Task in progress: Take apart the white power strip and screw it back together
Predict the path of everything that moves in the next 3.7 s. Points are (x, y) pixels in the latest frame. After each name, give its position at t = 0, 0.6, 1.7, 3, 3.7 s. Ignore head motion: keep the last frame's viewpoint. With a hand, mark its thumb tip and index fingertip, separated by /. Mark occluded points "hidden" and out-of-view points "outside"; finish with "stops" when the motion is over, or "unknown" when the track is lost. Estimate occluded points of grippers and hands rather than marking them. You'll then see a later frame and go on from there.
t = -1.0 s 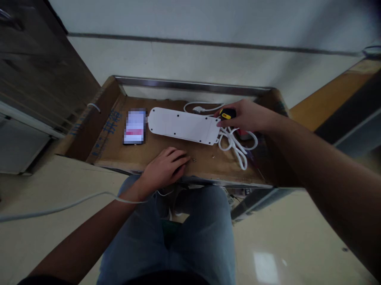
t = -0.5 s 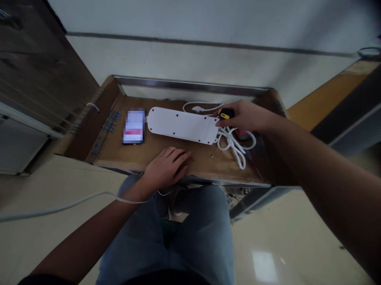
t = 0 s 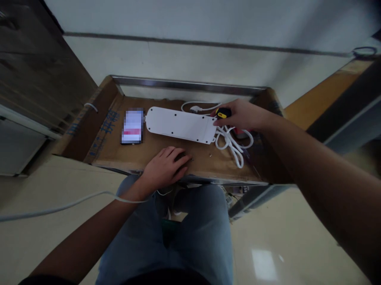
black and yellow screwdriver: (223, 114) (222, 114) (219, 113) hidden (260, 71)
left hand: (185, 168)/(189, 157) (186, 167)/(187, 157) (210, 176)/(214, 160) (203, 169)/(201, 166) (196, 143)/(200, 119)

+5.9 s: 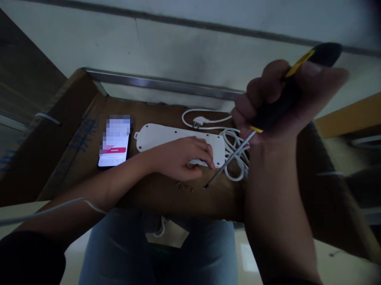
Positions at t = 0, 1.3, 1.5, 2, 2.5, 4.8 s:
black and yellow screwdriver: (265, 120) (301, 100) (303, 100) (305, 100) (333, 102) (278, 111)
white power strip: (180, 146) (180, 146) (180, 146) (180, 146) (180, 144) (174, 140)
small metal screw: (205, 187) (215, 167) (215, 163) (210, 153) (230, 157) (224, 154)
left hand: (195, 166)/(213, 174) (212, 180)/(202, 176) (215, 177)/(201, 171) (214, 165)/(206, 153) (212, 167)/(219, 152) (207, 158)/(210, 151)
right hand: (289, 61)/(270, 92) outside/(309, 81) unknown

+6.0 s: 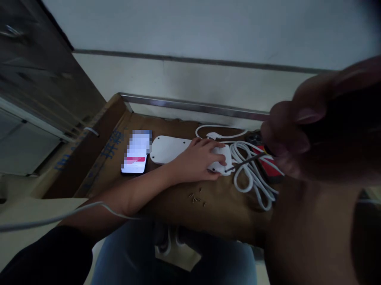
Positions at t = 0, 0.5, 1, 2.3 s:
black and yellow screwdriver: (289, 142) (288, 147) (288, 149) (324, 137)
small metal screw: (226, 172) (223, 171) (221, 170) (233, 169)

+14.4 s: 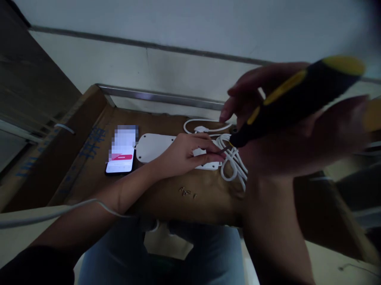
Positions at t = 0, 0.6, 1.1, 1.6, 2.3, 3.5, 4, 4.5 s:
black and yellow screwdriver: (257, 122) (246, 125) (255, 133) (259, 135) (260, 136) hidden hidden hidden
small metal screw: (221, 153) (217, 151) (218, 156) (222, 156) (200, 167) hidden hidden hidden
left hand: (226, 161)/(223, 161) (228, 159)/(216, 157) (229, 166)/(220, 157) (224, 162)/(226, 162) (199, 170)/(209, 146) (206, 172)/(213, 153) (205, 172)/(215, 137) (204, 172)/(212, 144)

